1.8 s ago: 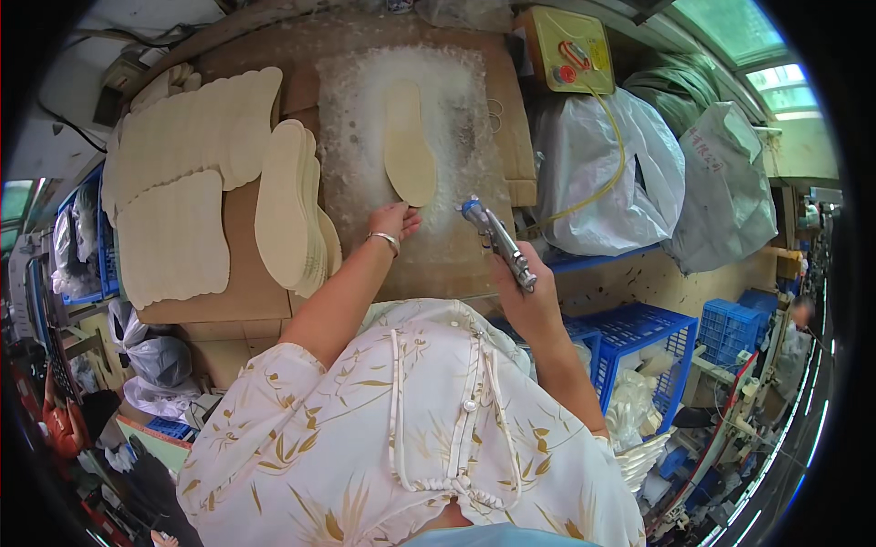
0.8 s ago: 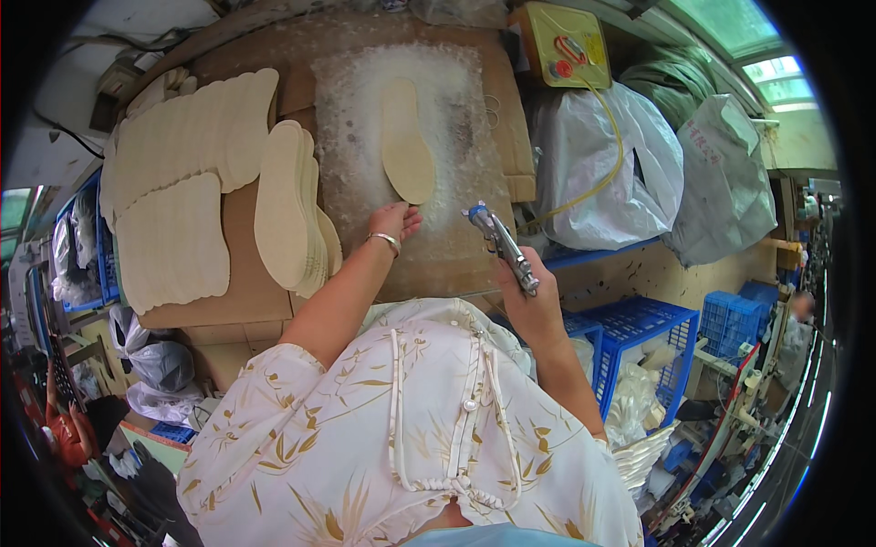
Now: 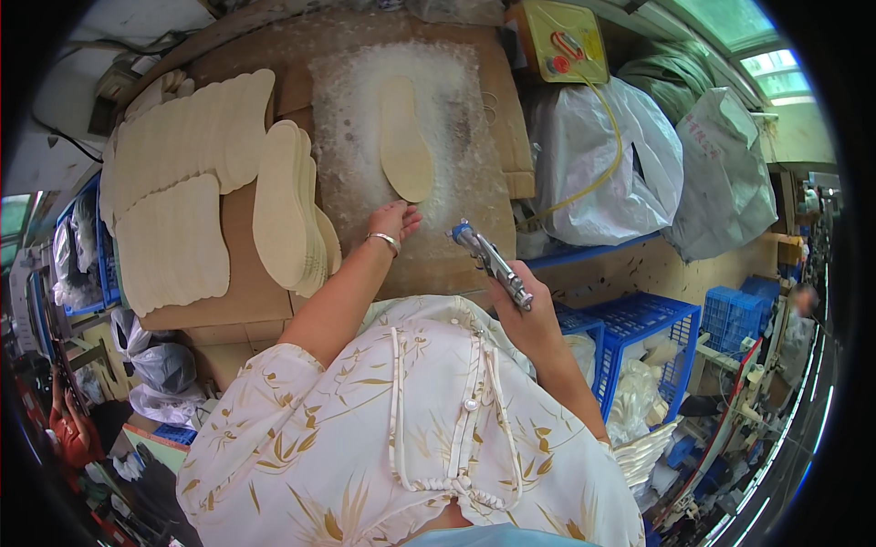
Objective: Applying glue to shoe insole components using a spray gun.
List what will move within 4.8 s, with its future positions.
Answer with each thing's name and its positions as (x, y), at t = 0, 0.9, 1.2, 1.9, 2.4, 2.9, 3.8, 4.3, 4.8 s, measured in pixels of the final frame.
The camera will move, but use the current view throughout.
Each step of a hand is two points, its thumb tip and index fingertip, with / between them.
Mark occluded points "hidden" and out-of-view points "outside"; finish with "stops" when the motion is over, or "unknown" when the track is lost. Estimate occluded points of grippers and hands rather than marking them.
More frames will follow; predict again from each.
metal spray gun with blue nozzle: (494, 264) (498, 273) (503, 275) (502, 261) (498, 256) (550, 231) (496, 213) (484, 222) (490, 227)
beige shoe insole: (404, 139) (404, 140) (404, 140) (404, 140) (404, 141) (405, 135) (215, 226) (224, 230) (225, 232)
left hand: (404, 203)/(407, 204) (404, 210)/(405, 204) (404, 216)/(403, 204) (403, 219)/(404, 203) (406, 206)/(407, 202) (416, 182)/(418, 179) (208, 281)/(208, 271) (221, 291)/(220, 283) (218, 290)/(215, 288)
right hand: (489, 284)/(497, 276) (494, 291)/(503, 286) (498, 292)/(508, 287) (496, 280)/(506, 276) (492, 277)/(502, 271) (549, 253)/(541, 251) (496, 230)/(494, 235) (483, 235)/(482, 244) (488, 246)/(487, 250)

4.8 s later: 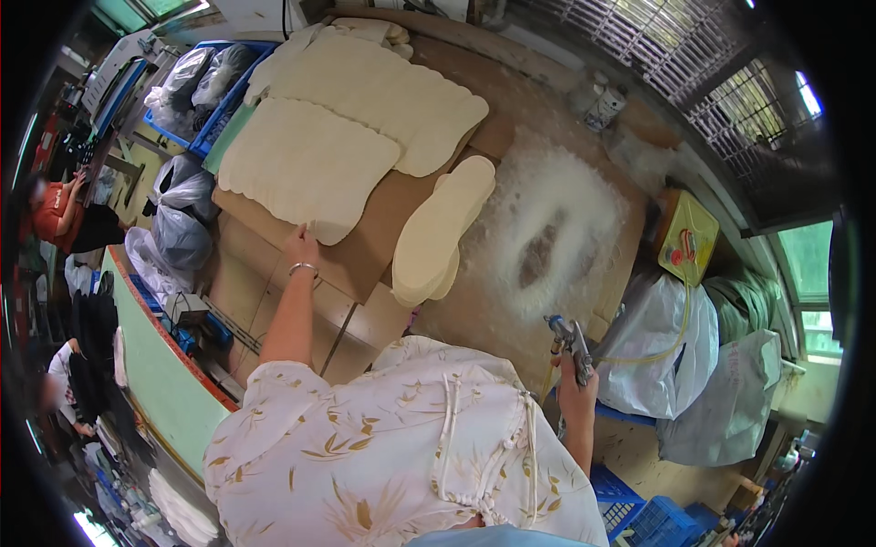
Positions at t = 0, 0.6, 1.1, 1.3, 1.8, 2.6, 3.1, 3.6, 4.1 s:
metal spray gun with blue nozzle: (574, 346) (574, 358) (581, 373) (581, 382) (586, 336) (596, 329) (595, 334) stops
beige shoe insole: (439, 223) (448, 220) (520, 229) (536, 244) stops
left hand: (308, 229)/(305, 225) (427, 233)/(413, 207) (499, 226)/(498, 216) (523, 235)/(520, 229) (511, 285)/(508, 289) stops
right hand: (565, 358)/(559, 360) (563, 367)/(562, 367) (574, 381)/(570, 382) (573, 390)/(569, 389) (577, 348)/(581, 343) (586, 337)/(587, 340) (584, 342)/(585, 344) stops

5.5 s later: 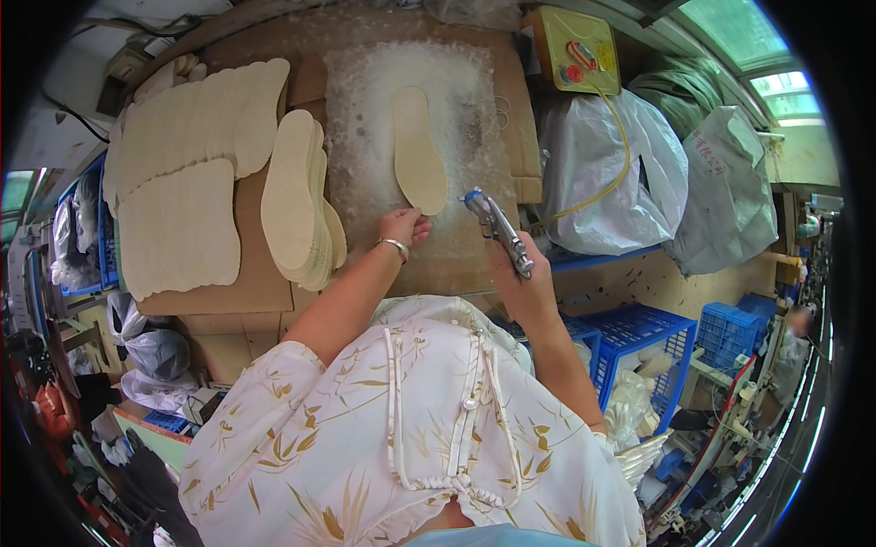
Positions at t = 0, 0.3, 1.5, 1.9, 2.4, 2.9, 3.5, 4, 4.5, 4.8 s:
metal spray gun with blue nozzle: (500, 231) (500, 239) (495, 280) (491, 269) (493, 290) (502, 287) (497, 293) (506, 296) (497, 277) (512, 261)
right hand: (493, 250)/(500, 246) (489, 261)/(500, 254) (489, 301)/(498, 292) (484, 289)/(495, 281) (486, 306)/(497, 300) (491, 308)/(502, 302) (489, 310)/(500, 304) (495, 314)/(506, 310) (489, 296)/(500, 288) (499, 286)/(506, 269)

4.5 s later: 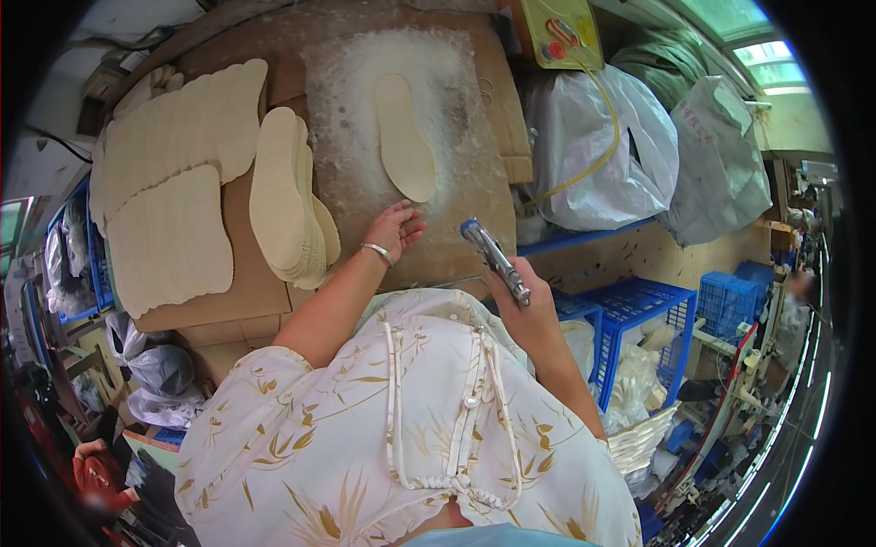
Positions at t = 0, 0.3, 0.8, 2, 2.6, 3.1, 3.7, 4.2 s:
metal spray gun with blue nozzle: (495, 258) (510, 241) (527, 235) (475, 232) (477, 232) (499, 237) (529, 232) (492, 187)
beige shoe insole: (404, 139) (405, 138) (393, 123) (228, 222) (215, 227) stops
beige shoe insole: (276, 190) (276, 190) (276, 190) (276, 190) (281, 191) (326, 163) (409, 145) (407, 146)
left hand: (409, 213)/(409, 204) (409, 195)/(410, 194) (368, 162)/(373, 157) (216, 285)/(216, 284) (288, 214)/(252, 207) (314, 181)/(304, 168) (399, 187)/(398, 190) (405, 197)/(408, 202)
right hand: (490, 278)/(500, 269) (498, 267)/(504, 249) (524, 260)/(516, 259) (473, 251)/(477, 255) (477, 252)/(479, 256) (497, 256)/(497, 249) (522, 250)/(522, 240) (484, 204)/(496, 202)

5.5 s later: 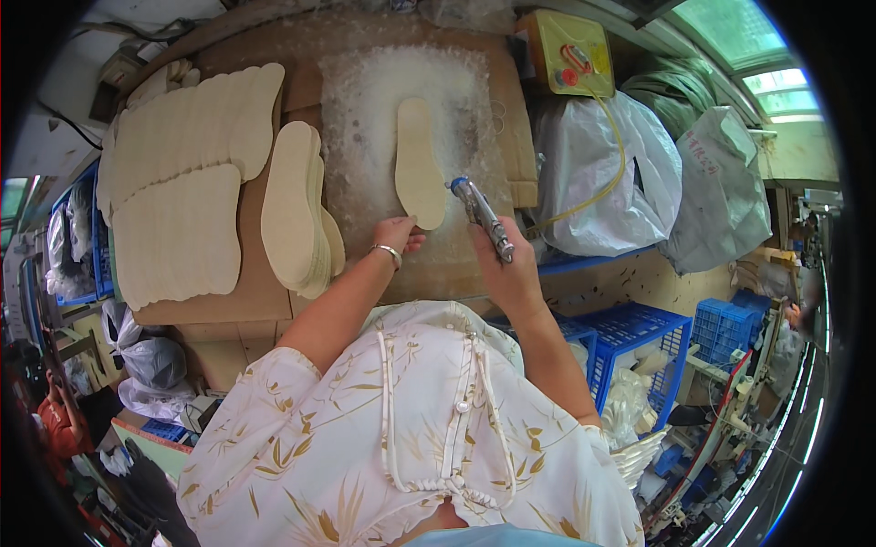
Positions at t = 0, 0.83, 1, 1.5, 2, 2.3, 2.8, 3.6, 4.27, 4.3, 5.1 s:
metal spray gun with blue nozzle: (482, 217) (483, 232) (491, 232) (483, 246) (487, 261) (491, 267) (490, 277) (493, 290) (481, 302) (481, 302) (498, 266)
left hand: (415, 217)/(418, 223) (414, 217)/(417, 223) (414, 217)/(417, 223) (415, 218)/(415, 224) (416, 223)/(417, 227) (416, 225)/(417, 228) (413, 229)/(417, 227) (408, 237)/(413, 226) (407, 239)/(412, 228) (407, 239)/(412, 228) (413, 218)/(415, 217)
right hand: (474, 232)/(486, 230) (477, 246)/(487, 243) (481, 247)/(492, 246) (477, 262)/(488, 258) (482, 277)/(494, 271) (483, 285)/(495, 278) (480, 298)/(491, 291) (485, 308)/(495, 302) (474, 317)/(487, 312) (473, 318)/(485, 313) (491, 285)/(499, 275)

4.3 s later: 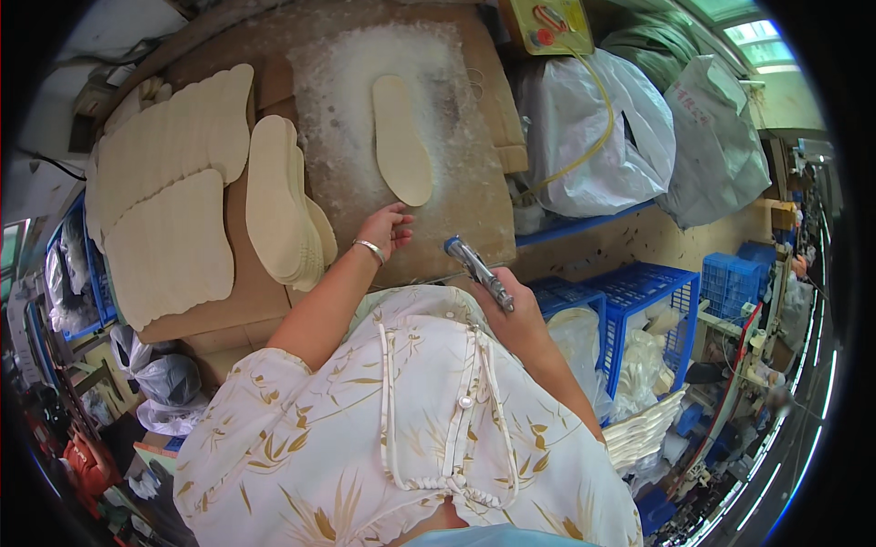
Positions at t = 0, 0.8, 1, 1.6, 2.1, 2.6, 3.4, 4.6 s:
metal spray gun with blue nozzle: (480, 272) (493, 232) (513, 223) (480, 219) (457, 220) (464, 216) (503, 227) (488, 178)
beige shoe insole: (401, 141) (403, 139) (394, 141) (200, 185) (228, 235) (218, 233) stops
beige shoe insole: (274, 197) (274, 197) (274, 197) (274, 197) (274, 197) (274, 197) (390, 136) (400, 145)
left hand: (399, 218)/(403, 207) (402, 196)/(405, 195) (394, 188)/(399, 188) (198, 264)/(195, 250) (222, 294)/(221, 286) (243, 252)/(221, 251) (374, 152)/(366, 148) (403, 201)/(407, 204)
right hand: (473, 289)/(486, 284) (487, 253)/(496, 241) (509, 247)/(511, 231) (478, 238)/(479, 231) (457, 236)/(463, 230) (464, 234)/(468, 229) (500, 244)/(502, 236) (478, 197)/(489, 196)

